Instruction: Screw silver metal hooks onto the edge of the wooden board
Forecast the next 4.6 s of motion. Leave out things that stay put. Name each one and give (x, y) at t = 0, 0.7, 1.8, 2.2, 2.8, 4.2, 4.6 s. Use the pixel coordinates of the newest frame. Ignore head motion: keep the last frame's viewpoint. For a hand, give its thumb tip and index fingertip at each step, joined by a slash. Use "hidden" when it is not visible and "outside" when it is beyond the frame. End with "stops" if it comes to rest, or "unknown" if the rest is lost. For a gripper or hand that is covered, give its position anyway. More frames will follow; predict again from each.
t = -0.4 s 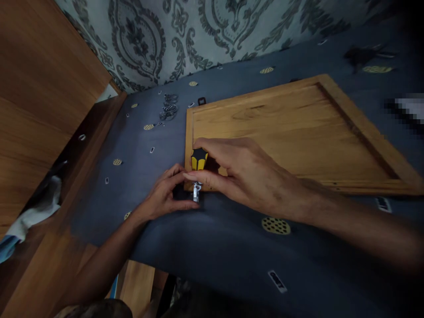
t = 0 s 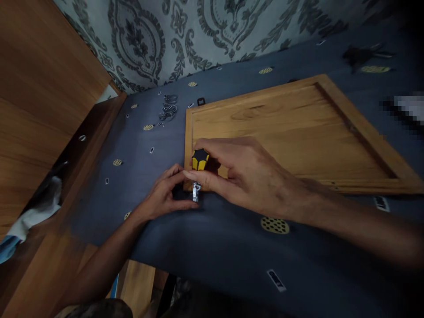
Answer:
yellow and black screwdriver: (200, 163) (202, 160) (206, 151) (208, 151) (205, 155) (202, 156) (201, 159)
right hand: (186, 167)/(198, 173) (188, 164)/(204, 172) (184, 158)/(204, 162) (190, 152)/(210, 159) (189, 159)/(207, 164) (183, 164)/(202, 166) (183, 165)/(199, 168)

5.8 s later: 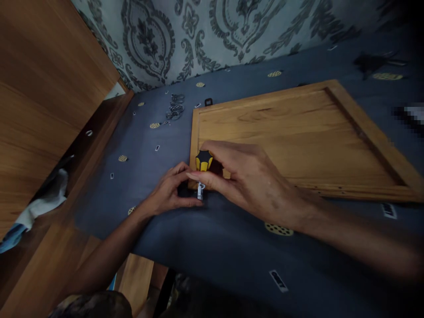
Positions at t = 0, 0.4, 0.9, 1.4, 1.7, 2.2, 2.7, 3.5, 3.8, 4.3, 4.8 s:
yellow and black screwdriver: (203, 163) (213, 145) (212, 153) (210, 156) (204, 165) (201, 166) (199, 166) (207, 163) (204, 165) (206, 168) (228, 136)
right hand: (188, 170)/(201, 174) (188, 153)/(209, 158) (194, 159)/(216, 165) (193, 162)/(211, 169) (191, 171)/(213, 178) (193, 170)/(210, 176) (186, 173)/(206, 176) (190, 171)/(194, 174) (188, 171)/(198, 177) (191, 174)/(201, 181) (202, 136)/(209, 135)

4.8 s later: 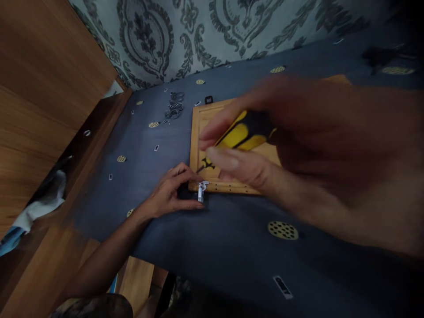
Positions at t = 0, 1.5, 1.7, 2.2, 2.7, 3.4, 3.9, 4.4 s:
yellow and black screwdriver: (232, 140) (210, 169) (207, 171) (204, 174) (204, 173) (199, 168) (201, 170) (219, 148)
right hand: (202, 140)/(210, 138) (197, 178)/(202, 182) (192, 178)/(205, 184) (181, 181)/(214, 184) (190, 176)/(210, 188) (185, 175)/(189, 175) (188, 177)/(184, 174) (194, 154)/(201, 153)

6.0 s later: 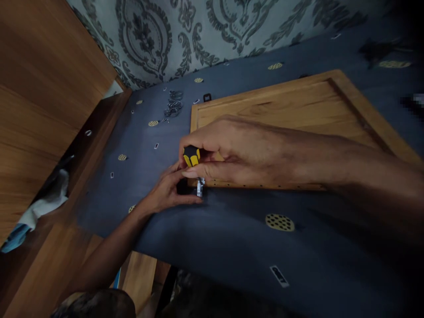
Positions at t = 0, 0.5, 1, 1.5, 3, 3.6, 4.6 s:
yellow and black screwdriver: (192, 160) (219, 122) (213, 148) (204, 156) (204, 123) (229, 150) (249, 154)
left hand: (204, 204)/(202, 173) (204, 202)/(201, 178) (204, 202)/(200, 178) (204, 202)/(202, 177) (204, 201)/(199, 178) (204, 203)/(201, 178) (173, 144)/(175, 143)
right hand: (183, 168)/(192, 175) (194, 129)/(207, 136) (195, 154)/(206, 159) (189, 162)/(200, 167) (178, 135)/(191, 140) (207, 159)/(222, 163) (255, 144)/(252, 147)

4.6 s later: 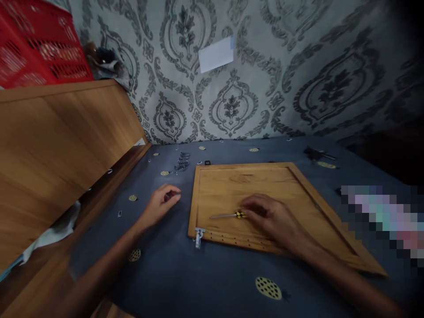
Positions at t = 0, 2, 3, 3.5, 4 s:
left hand: (180, 195)/(180, 193) (176, 166)/(174, 161) (170, 169)/(172, 171) (176, 171)/(174, 169) (173, 168)/(172, 168)
right hand: (241, 207)/(240, 209) (210, 186)/(207, 188) (181, 174)/(180, 167) stops

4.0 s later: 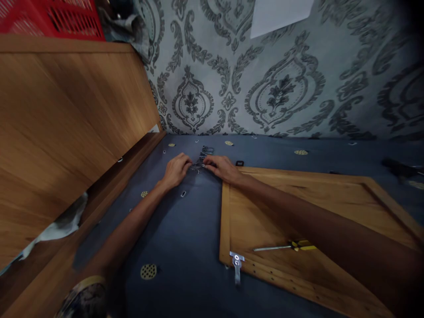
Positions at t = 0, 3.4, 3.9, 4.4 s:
left hand: (193, 164)/(191, 163) (200, 164)/(199, 158) (210, 162)/(209, 156) (211, 164)/(211, 158)
right hand: (201, 169)/(200, 161) (206, 183)/(208, 175) stops

